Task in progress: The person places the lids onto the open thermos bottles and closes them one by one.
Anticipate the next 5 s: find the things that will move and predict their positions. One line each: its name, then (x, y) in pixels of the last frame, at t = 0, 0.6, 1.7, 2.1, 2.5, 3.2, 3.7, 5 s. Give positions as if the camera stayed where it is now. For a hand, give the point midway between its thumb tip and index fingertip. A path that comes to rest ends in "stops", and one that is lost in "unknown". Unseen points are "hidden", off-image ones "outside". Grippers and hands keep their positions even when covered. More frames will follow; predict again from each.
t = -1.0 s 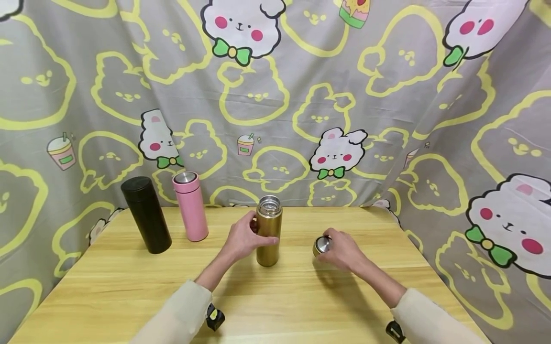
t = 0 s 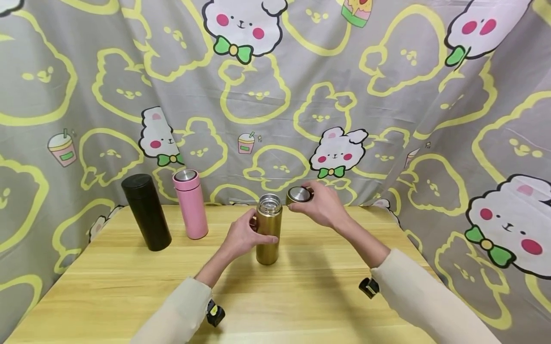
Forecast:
gold thermos lid with silver top: (299, 198) (277, 192) (269, 200) stops
right hand: (296, 197) (274, 191) (265, 201) (265, 201) (268, 194) (269, 202) stops

